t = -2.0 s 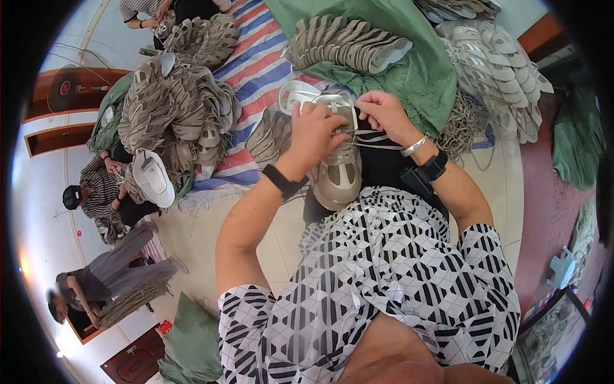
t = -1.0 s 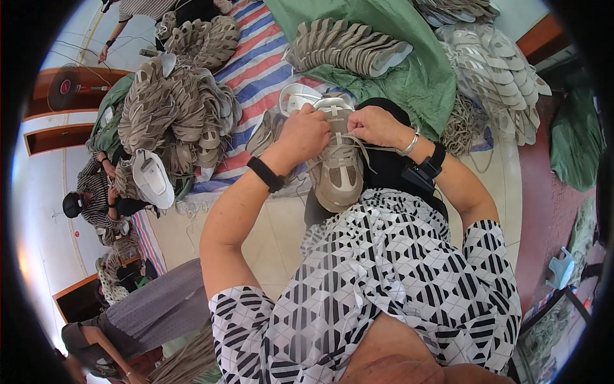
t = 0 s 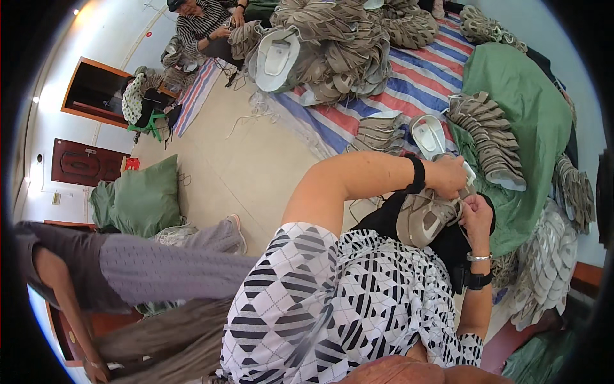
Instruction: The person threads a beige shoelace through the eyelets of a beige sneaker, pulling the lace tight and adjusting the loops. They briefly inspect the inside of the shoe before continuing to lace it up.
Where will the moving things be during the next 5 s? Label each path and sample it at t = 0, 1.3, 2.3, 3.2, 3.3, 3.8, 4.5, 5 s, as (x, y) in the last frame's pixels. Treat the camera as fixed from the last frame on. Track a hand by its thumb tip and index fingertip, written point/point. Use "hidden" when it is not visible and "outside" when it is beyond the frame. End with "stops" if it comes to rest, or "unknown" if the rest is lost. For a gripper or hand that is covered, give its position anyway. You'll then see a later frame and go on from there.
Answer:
beige sneaker upper with laces: (432, 209) (433, 211) (444, 207) (438, 211) (439, 210) (441, 205) stops
left hand: (452, 197)/(450, 187) (455, 202)/(456, 192) (454, 159)/(458, 168) (449, 209)/(451, 198) (447, 203)/(445, 192) (442, 182)/(434, 182) (435, 157)/(433, 156) (404, 149)/(402, 149)
right hand: (464, 201)/(463, 203) (469, 198)/(464, 199) (500, 202)/(493, 202) (445, 238)/(447, 229) (449, 238)/(452, 230) (495, 212)/(485, 211) (496, 230)/(490, 225) (477, 251)/(471, 258)

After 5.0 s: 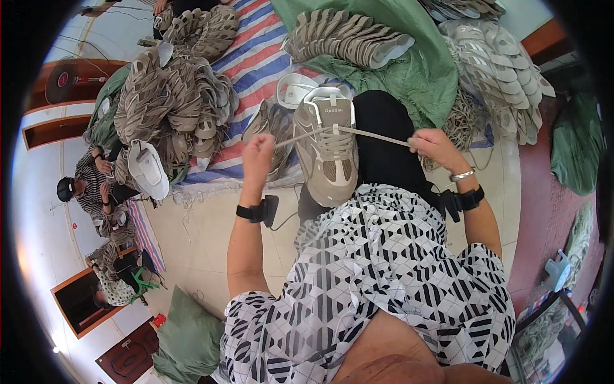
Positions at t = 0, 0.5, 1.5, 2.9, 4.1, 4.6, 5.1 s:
beige sneaker upper with laces: (328, 147) (331, 149) (329, 147) (333, 149) (337, 154) (338, 154) (349, 146)
beige shoelace: (336, 132) (341, 130) (335, 133) (340, 131) (353, 129) (362, 126) (361, 126)
left hand: (268, 138)/(269, 138) (323, 129)/(320, 122) (291, 122)/(285, 109) (319, 126)/(311, 126) (335, 129)/(343, 122) (351, 131)/(351, 124) (364, 127)/(364, 118)
right hand: (413, 139)/(415, 149) (393, 100)/(387, 94) (362, 129)/(365, 131) (362, 128)/(360, 122) (368, 124)/(371, 120) (372, 88)/(374, 94) (369, 123)/(370, 119)

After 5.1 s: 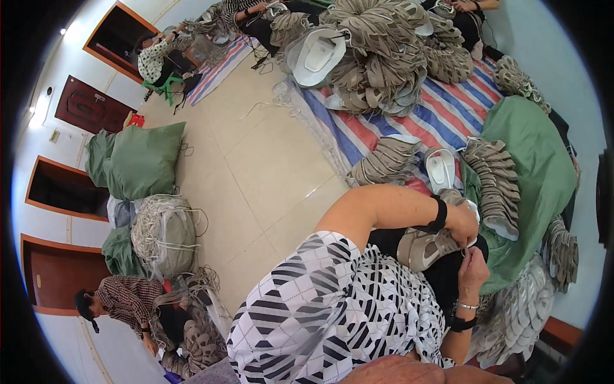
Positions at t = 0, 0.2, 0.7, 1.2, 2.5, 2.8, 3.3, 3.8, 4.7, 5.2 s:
beige shoelace: (460, 247) (461, 246) (487, 259) (460, 238) (473, 244) (500, 271) (473, 237) (454, 227) (450, 227) (454, 233)
left hand: (459, 248)/(463, 244) (458, 246)/(460, 241) (457, 252)/(458, 243) (447, 209)/(456, 213) (456, 217)/(454, 214) (478, 250)/(482, 250) (434, 111)/(438, 116) (431, 145)/(432, 147) (447, 208)/(443, 207) (455, 214)/(454, 208)
right hand: (468, 252)/(471, 252) (476, 252)/(478, 250) (571, 317)/(581, 303) (528, 286)/(531, 278) (534, 323)/(538, 325) unknown

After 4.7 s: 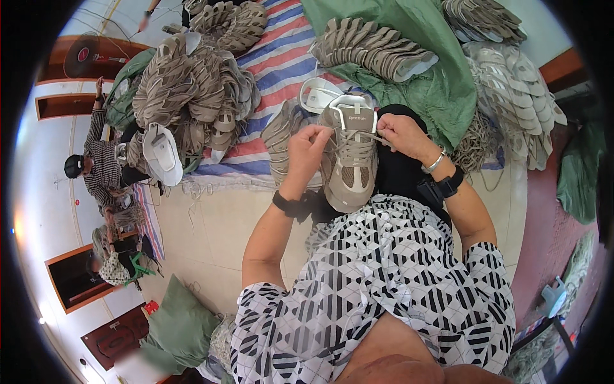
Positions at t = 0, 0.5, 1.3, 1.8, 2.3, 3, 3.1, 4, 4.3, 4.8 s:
beige shoelace: (353, 138) (359, 139) (367, 136) (344, 159) (338, 165) (353, 132) (356, 131) (352, 138) stops
left hand: (329, 133)/(328, 134) (341, 127)/(336, 124) (358, 130)/(352, 124) (375, 88)/(364, 85) (367, 128)/(382, 139) (250, 113)/(258, 122) (246, 112)/(255, 120) (305, 117)/(308, 111) (241, 119)/(235, 108) (273, 121)/(277, 118)
right hand: (385, 131)/(382, 132) (384, 130)/(380, 126) (380, 130)/(378, 125) (363, 108)/(357, 106) (364, 175)/(355, 169) (416, 104)/(412, 107) (408, 104)/(404, 105) (384, 125)/(388, 125) (381, 123)/(385, 124) (381, 130)/(384, 131)

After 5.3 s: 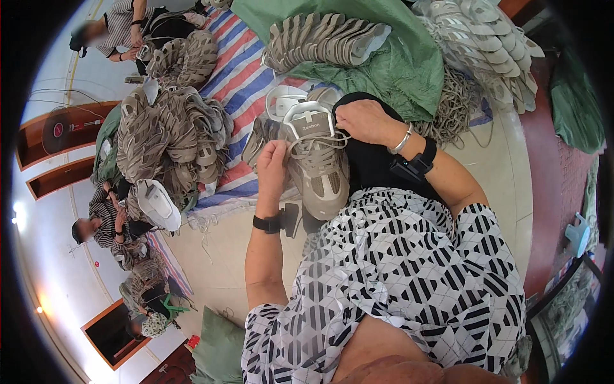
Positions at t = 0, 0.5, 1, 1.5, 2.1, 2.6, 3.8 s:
beige sneaker upper with laces: (316, 159) (317, 162) (320, 163) (318, 160) (317, 166) (315, 165) (262, 198)
beige shoelace: (316, 146) (317, 145) (321, 146) (320, 143) (317, 147) (316, 145) (213, 202)
left hand: (282, 142)/(290, 146) (290, 139)/(294, 146) (296, 132)/(290, 138) (289, 140)/(291, 141) (284, 134)/(288, 146) (280, 150)/(288, 155) (229, 179)/(240, 160)
right hand: (340, 124)/(347, 122) (343, 126)/(337, 119) (337, 124)/(340, 121) (323, 65)/(323, 62) (310, 120)/(310, 115) (350, 113)/(350, 109) (320, 115)/(315, 126)

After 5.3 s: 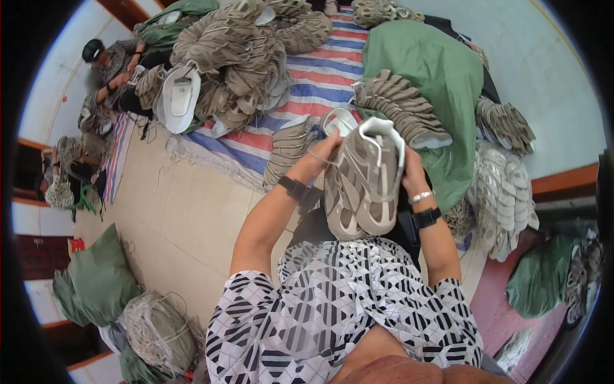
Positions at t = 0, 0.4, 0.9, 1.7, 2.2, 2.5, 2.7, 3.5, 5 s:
unlaced beige sneaker upper: (377, 178) (364, 183) (362, 189) (385, 182) (381, 187) (367, 189) (374, 190) (386, 189) (399, 184)
loose beige shoelace: hidden hidden hidden hidden (445, 217) (494, 197) (556, 188) (535, 163) (412, 212)
left hand: (344, 135)/(358, 143) (345, 136)/(349, 142) (368, 167)/(367, 131) (394, 176)/(379, 134) (388, 179)/(380, 133) (376, 168)/(380, 133) (386, 171)/(390, 134) (393, 164)/(392, 127) (402, 187)/(392, 197)
right hand: (401, 139)/(390, 140) (393, 140)/(388, 137) (377, 177)/(385, 161) (418, 195)/(418, 193) (444, 216)/(443, 216) (501, 193)/(498, 190) (571, 178)/(567, 175) (544, 144)/(534, 145) (467, 262)/(465, 260)

